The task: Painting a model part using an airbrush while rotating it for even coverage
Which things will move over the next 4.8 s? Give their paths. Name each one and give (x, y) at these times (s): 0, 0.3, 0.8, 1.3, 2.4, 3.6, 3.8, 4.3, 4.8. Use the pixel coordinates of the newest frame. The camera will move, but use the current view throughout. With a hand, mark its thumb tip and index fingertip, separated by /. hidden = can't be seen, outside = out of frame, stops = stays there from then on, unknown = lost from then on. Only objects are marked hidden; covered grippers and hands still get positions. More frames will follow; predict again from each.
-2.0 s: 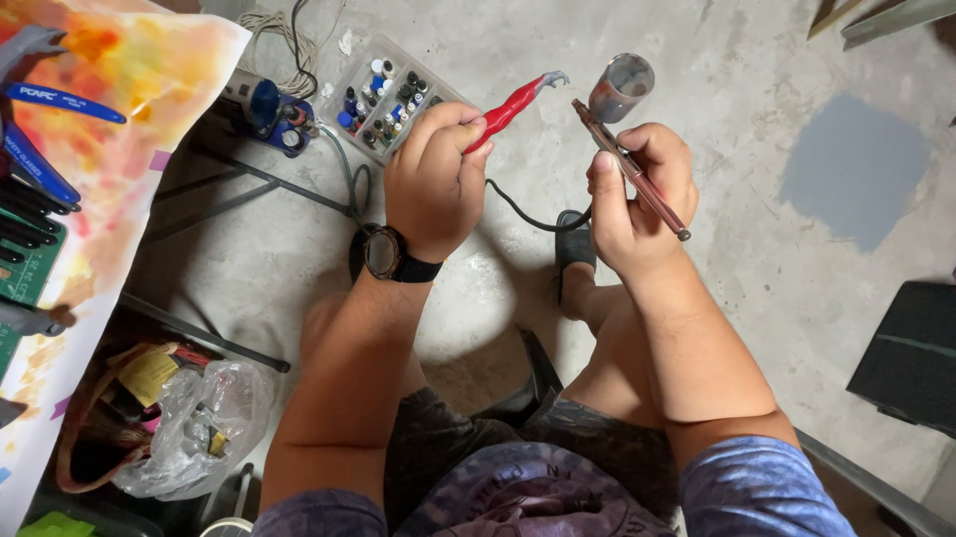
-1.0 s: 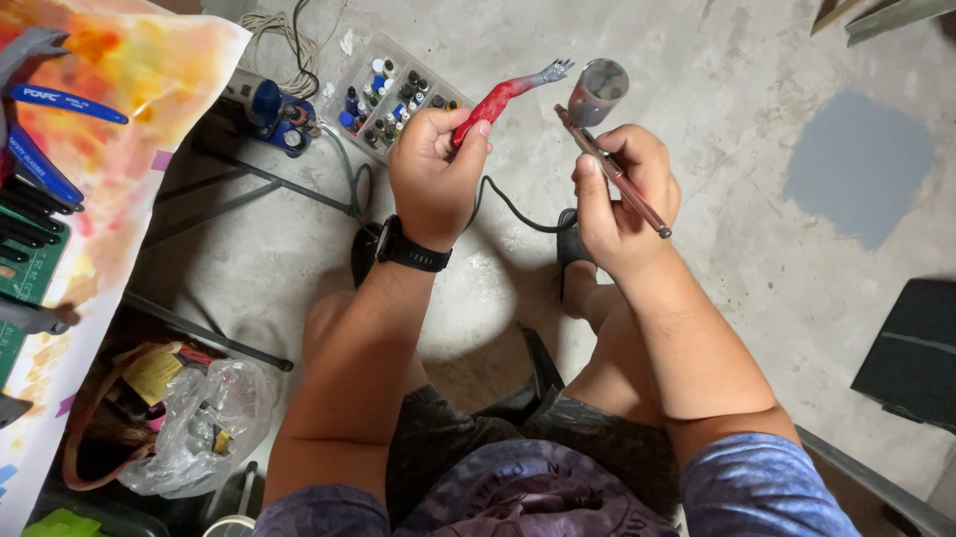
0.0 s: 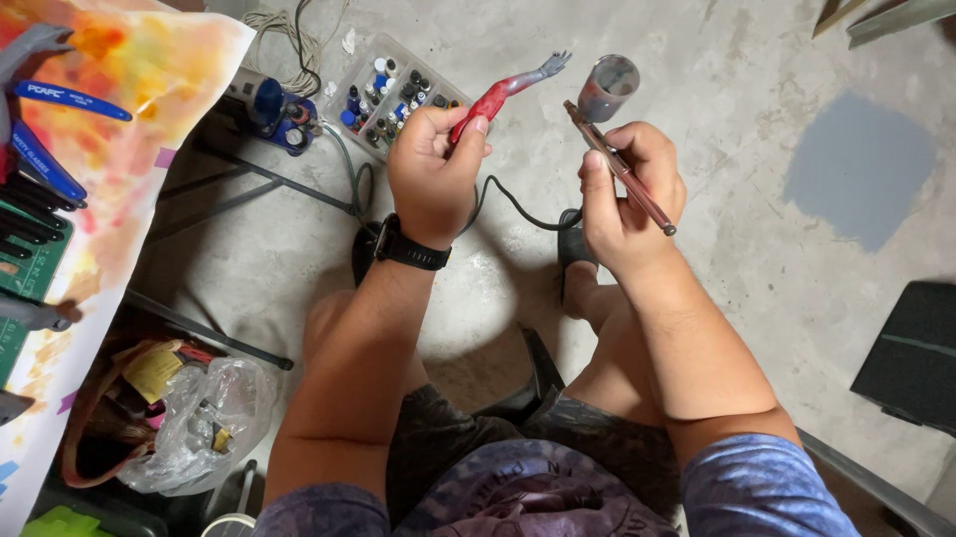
red airbrush with paint cup: (614, 161) (594, 176) (614, 171) (613, 172) (615, 157) (592, 164) (604, 158) (593, 163) (612, 154)
left hand: (480, 121)/(467, 112) (479, 122)/(469, 112) (480, 123)/(468, 110) (483, 128)/(470, 113) (468, 114)/(473, 120) (471, 113)/(475, 126) stops
right hand: (599, 152)/(612, 143) (577, 169)/(592, 160) (601, 166)/(617, 156) (600, 164)/(614, 157) (604, 150)/(614, 130) (574, 155)/(587, 145) (590, 149)/(604, 141) (575, 155)/(587, 145) (597, 147)/(612, 135)

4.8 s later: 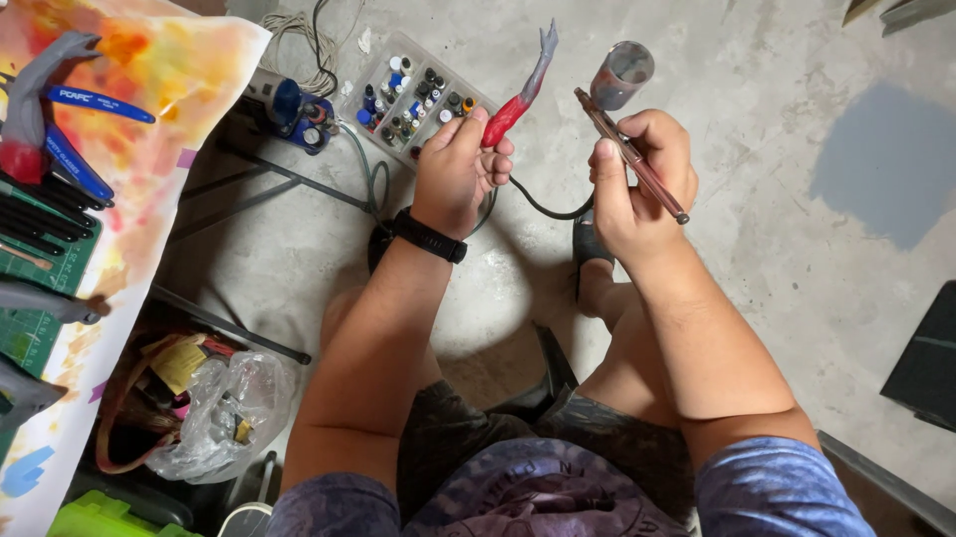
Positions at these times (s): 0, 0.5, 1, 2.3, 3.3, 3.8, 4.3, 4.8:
red and grey model arm: (526, 95) (523, 95) (525, 97) (525, 96) (517, 89) (496, 81) (503, 83) (519, 107)
red airbrush with paint cup: (626, 149) (607, 160) (625, 148) (632, 147) (640, 143) (642, 134) (653, 129) (669, 113)
left hand: (482, 110)/(493, 126) (477, 109)/(489, 126) (477, 108)/(489, 127) (478, 107)/(489, 126) (480, 111)/(495, 121) (471, 107)/(495, 109) (480, 126)/(491, 104) (466, 144)/(486, 120)
right hand: (611, 142)/(626, 130) (589, 151)/(601, 141) (611, 140)/(624, 129) (619, 139)/(634, 127) (625, 136)/(644, 114) (626, 125)/(641, 107) (637, 119)/(653, 97) (652, 107)/(668, 82)

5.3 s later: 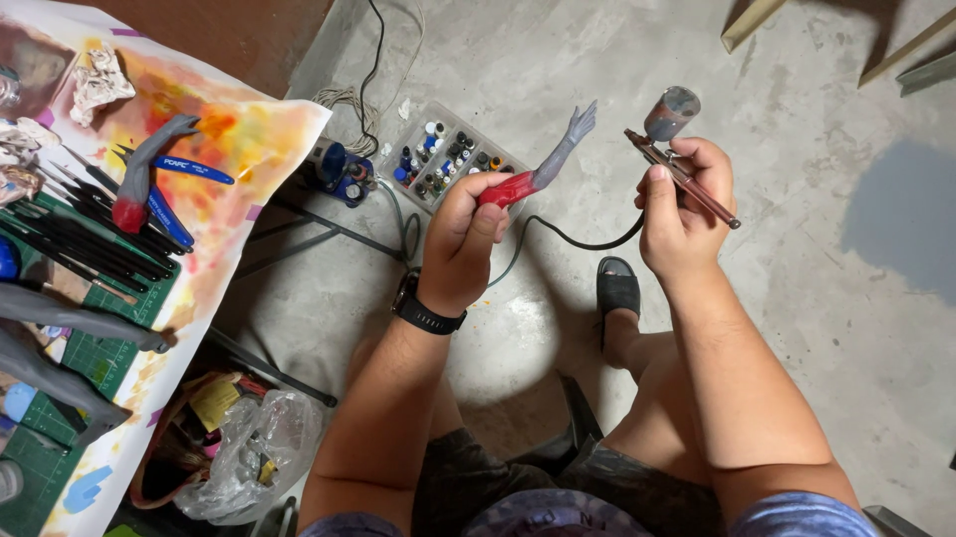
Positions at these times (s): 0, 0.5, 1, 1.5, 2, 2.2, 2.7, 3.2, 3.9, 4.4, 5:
red and grey model arm: (541, 175) (527, 208) (524, 220) (525, 221) (507, 177) (504, 146) (529, 151) stops
red airbrush with paint cup: (677, 173) (703, 160) (707, 157) (703, 157) (696, 160) (661, 179) (624, 211) (630, 207) (619, 211) (626, 205) (618, 210)
left hand: (493, 202)/(510, 178) (484, 198)/(499, 186) (472, 202)/(502, 200) (471, 204)/(500, 200) (460, 174)/(474, 167) (466, 158)/(473, 160) (487, 165)/(500, 166) (491, 166)/(504, 167) (491, 166)/(501, 171) stops
right hand: (660, 167)/(674, 148) (689, 154)/(704, 135) (693, 150)/(710, 130) (688, 150)/(703, 130) (681, 157)/(697, 136) (647, 173)/(661, 154) (611, 205)/(615, 188) (615, 201)/(626, 189) (606, 206)/(615, 195) (612, 201)/(623, 189) (602, 203)/(615, 193)

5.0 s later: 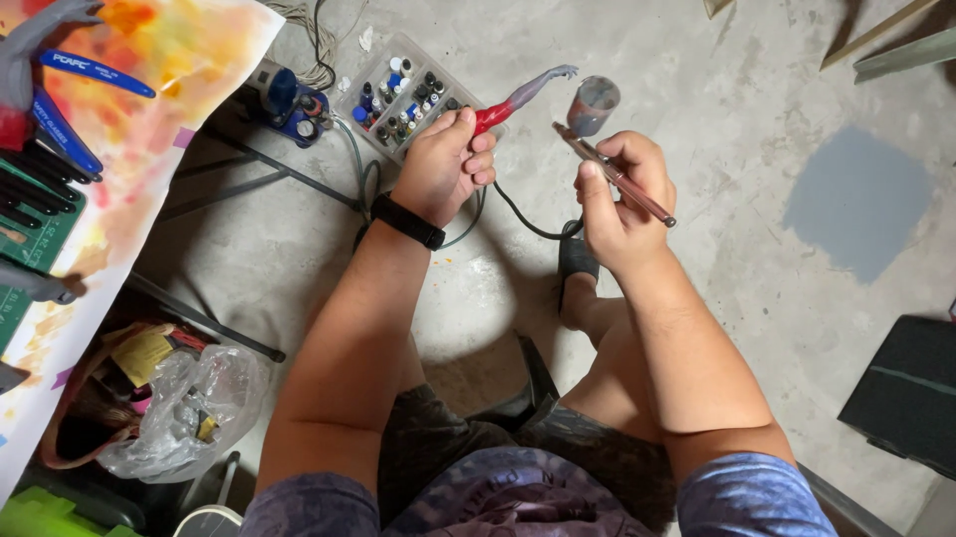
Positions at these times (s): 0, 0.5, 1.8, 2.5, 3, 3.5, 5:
red and grey model arm: (515, 100) (517, 101) (521, 95) (522, 94) (526, 95) (482, 120) (473, 175)
red airbrush with paint cup: (608, 170) (618, 164) (602, 172) (601, 174) (616, 166) (695, 130) (675, 132)
left hand: (468, 107)/(475, 119) (468, 110)/(478, 115) (485, 121)/(487, 111) (497, 126)/(493, 110) (491, 125)/(489, 107) (441, 103)/(454, 98) (446, 135)/(460, 145)
right hand: (592, 162)/(606, 152) (604, 157)/(617, 146) (584, 169)/(598, 157) (587, 168)/(601, 159) (600, 162)/(614, 147) (681, 123)/(701, 101) (661, 129)/(677, 107)

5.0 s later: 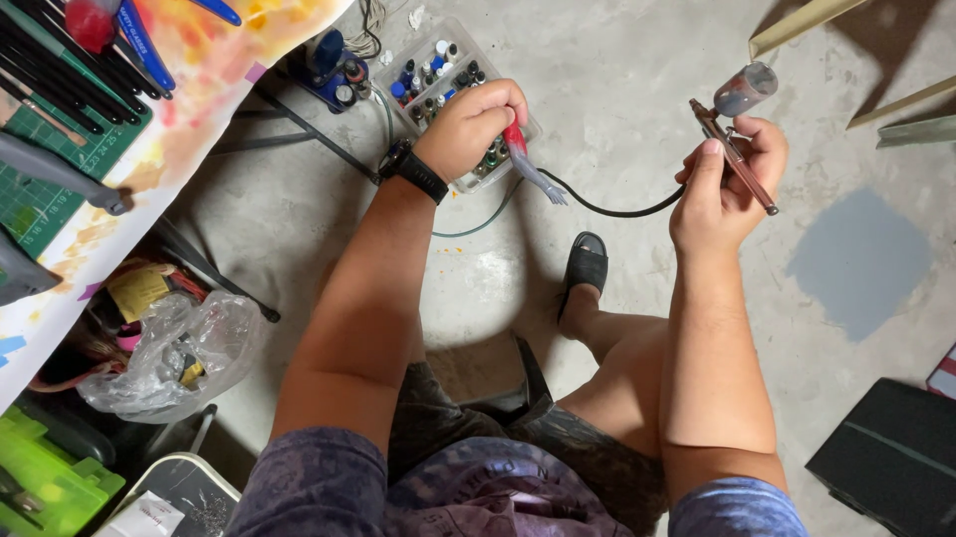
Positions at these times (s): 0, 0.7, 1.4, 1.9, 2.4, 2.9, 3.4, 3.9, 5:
red and grey model arm: (523, 161) (540, 146) (572, 92) (578, 95) (580, 91) (583, 91) (586, 91) stops
red airbrush with paint cup: (730, 152) (723, 155) (653, 185) (636, 191) (646, 185) (639, 187) (648, 185) (652, 180) (636, 186)
left hand: (505, 117)/(517, 129) (520, 123)/(531, 118) (534, 120)/(530, 105) (540, 126)/(536, 111) (537, 126)/(535, 111) (540, 127)/(539, 112) (539, 126)/(539, 116) (540, 124)/(540, 117) (536, 110)/(537, 123)
right hand: (717, 147)/(737, 128) (710, 147)/(730, 131) (639, 178)/(654, 166) (620, 187)/(639, 176) (632, 178)/(651, 170) (624, 181)/(642, 172) (634, 177)/(649, 171) (638, 174)/(657, 166) (621, 180)/(637, 170)

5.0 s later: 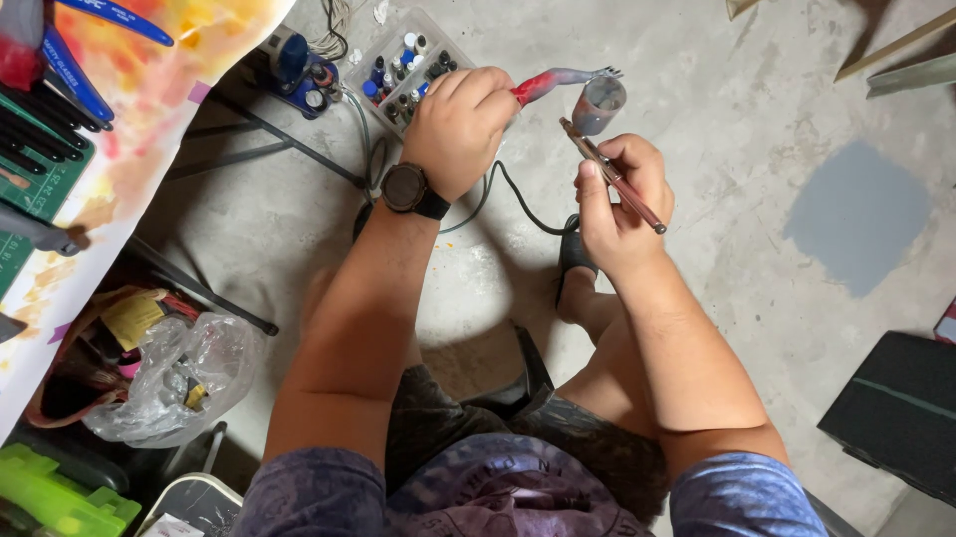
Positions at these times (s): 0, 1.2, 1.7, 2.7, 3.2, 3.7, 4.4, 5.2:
red and grey model arm: (556, 78) (558, 85) (560, 87) (555, 77) (555, 77) (548, 56) (530, 56) (543, 75)
red airbrush with paint cup: (608, 170) (613, 169) (622, 166) (630, 163) (638, 159) (653, 160) (636, 170) (611, 171)
left hand: (500, 102)/(501, 114) (507, 102)/(506, 118) (506, 104)/(506, 121) (505, 96)/(501, 114) (508, 95)/(501, 115) (492, 109)/(500, 100) (493, 89)/(499, 93) (507, 103)/(526, 100)
right hand: (592, 166)/(608, 154) (597, 163)/(615, 153) (607, 159)/(623, 150) (615, 156)/(634, 145) (622, 153)/(641, 142) (639, 156)/(660, 138) (622, 164)/(639, 146) (594, 165)/(609, 156)

